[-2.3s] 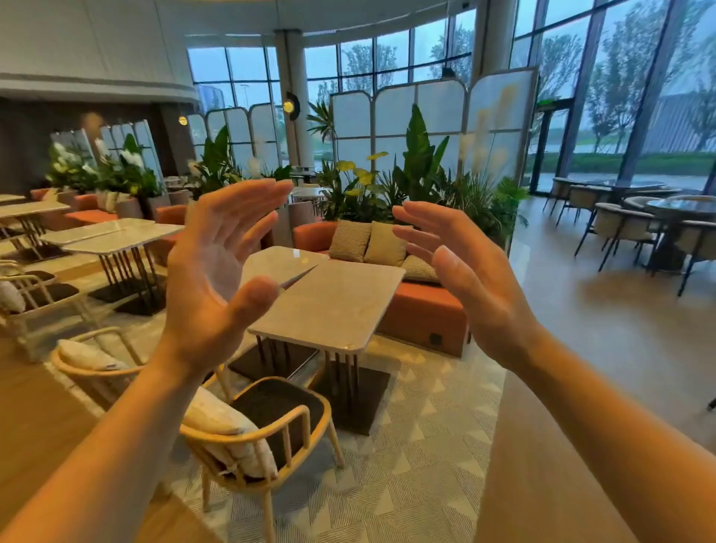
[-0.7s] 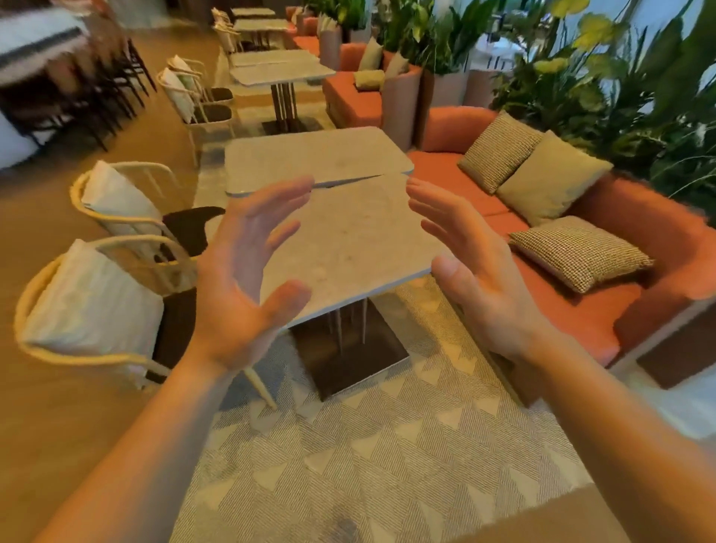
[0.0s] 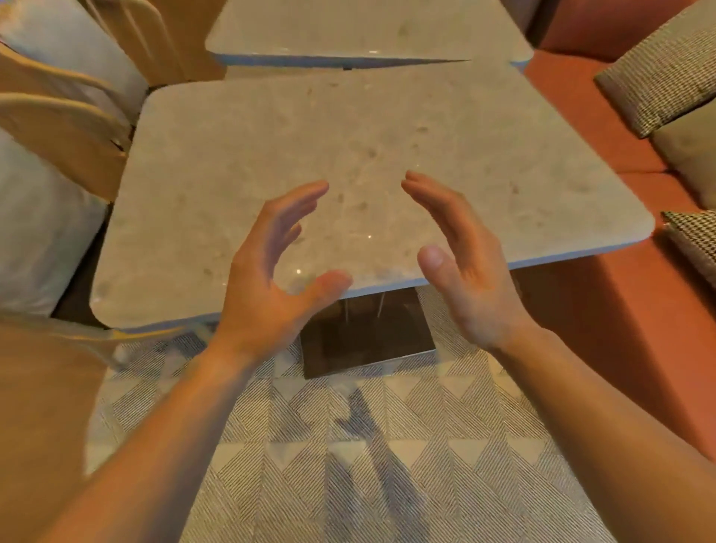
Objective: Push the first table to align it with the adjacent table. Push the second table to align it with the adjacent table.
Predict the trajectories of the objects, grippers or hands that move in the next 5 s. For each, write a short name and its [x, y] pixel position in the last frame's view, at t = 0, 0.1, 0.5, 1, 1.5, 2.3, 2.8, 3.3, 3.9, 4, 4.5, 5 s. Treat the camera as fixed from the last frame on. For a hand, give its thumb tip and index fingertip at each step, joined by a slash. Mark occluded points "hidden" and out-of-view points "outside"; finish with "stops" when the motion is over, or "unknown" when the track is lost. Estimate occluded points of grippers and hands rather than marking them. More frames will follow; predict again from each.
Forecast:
grey marble-top table: [358, 179] [358, 179] [355, 173] [357, 173] [361, 166] [359, 153] [358, 148] [349, 148] [353, 147] [353, 147] [341, 143] [341, 143]
left hand: [355, 261]/[327, 180] [364, 274]/[340, 196] [368, 292]/[335, 225] [366, 291]/[339, 219] [353, 285]/[333, 214] [323, 264]/[314, 198] [312, 253]/[305, 189] [306, 249]/[302, 185] [351, 251]/[342, 186] [350, 250]/[341, 185] [351, 236]/[338, 187] unknown
right hand: [419, 236]/[401, 186] [386, 249]/[389, 201] [373, 290]/[372, 228] [383, 286]/[375, 218] [375, 279]/[368, 212] [343, 261]/[347, 198] [328, 251]/[338, 191] [323, 247]/[334, 189] [402, 244]/[410, 187] [401, 247]/[410, 187] [361, 257]/[398, 196] unknown

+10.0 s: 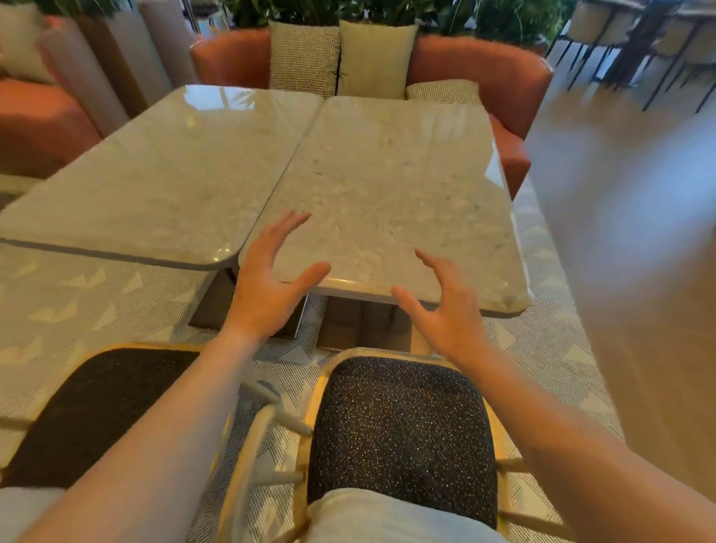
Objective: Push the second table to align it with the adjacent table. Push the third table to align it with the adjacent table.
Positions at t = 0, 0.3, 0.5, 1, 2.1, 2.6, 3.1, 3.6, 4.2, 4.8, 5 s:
left hand: [327, 262]/[313, 211] [121, 279]/[88, 74] unknown
right hand: [387, 289]/[414, 252] [487, 224]/[512, 92] unknown

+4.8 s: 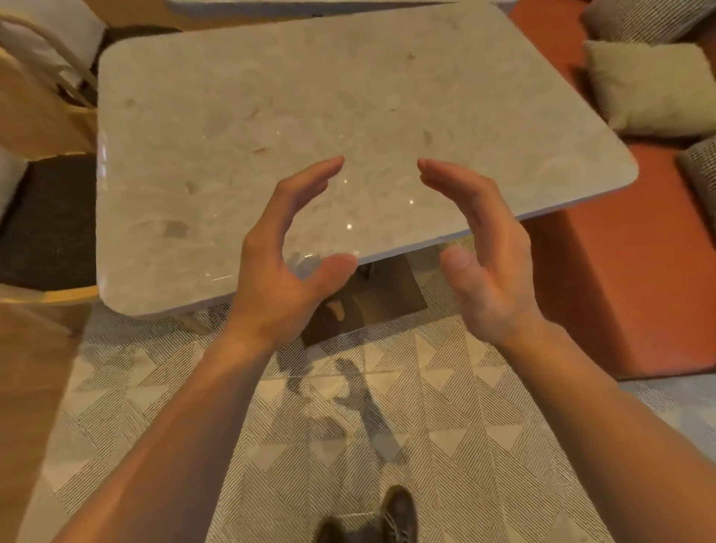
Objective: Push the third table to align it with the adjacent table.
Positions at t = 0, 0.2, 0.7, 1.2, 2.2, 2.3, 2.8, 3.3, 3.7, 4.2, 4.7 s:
grey marble-top table: [336, 140] [336, 140] [331, 147] [343, 152] [346, 131] [342, 126] [342, 112] [340, 108] [340, 111] [347, 106] [349, 106]
left hand: [363, 228]/[344, 162] [365, 233]/[340, 171] [365, 263]/[336, 193] [366, 262]/[337, 191] [341, 245]/[321, 176] [335, 240]/[318, 172] [315, 224]/[302, 156] [311, 221]/[299, 155] [383, 221]/[376, 159] [382, 219]/[376, 159] outside
right hand: [438, 230]/[427, 172] [402, 221]/[407, 177] [364, 257]/[370, 192] [372, 257]/[360, 188] [351, 242]/[346, 172] [343, 237]/[341, 169] [323, 220]/[326, 156] [320, 218]/[324, 153] [408, 209]/[409, 152] [409, 207]/[409, 152] outside/[325, 19]

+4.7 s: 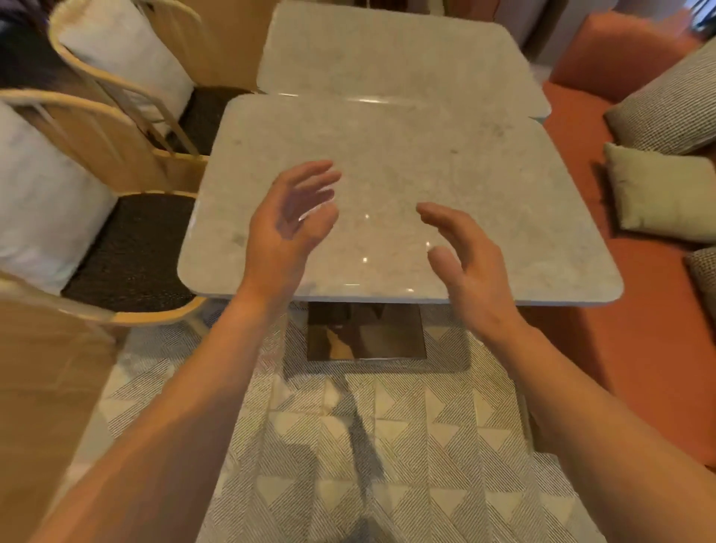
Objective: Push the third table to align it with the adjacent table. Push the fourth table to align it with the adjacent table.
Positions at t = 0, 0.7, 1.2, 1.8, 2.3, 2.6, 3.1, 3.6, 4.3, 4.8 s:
grey marble-top table: [392, 188] [392, 188] [392, 188] [392, 188] [392, 188] [392, 188] [392, 188] [378, 196] [376, 201] [389, 202]
left hand: [339, 200]/[324, 164] outside outside outside outside outside [90, 75]/[139, 55] [203, 155]/[261, 149] [204, 152]/[268, 150] [231, 161]/[284, 151]
right hand: [427, 235]/[419, 206] outside outside outside outside outside [132, 107]/[166, 114] [201, 148]/[261, 169] [200, 146]/[268, 167] [226, 154]/[287, 172]

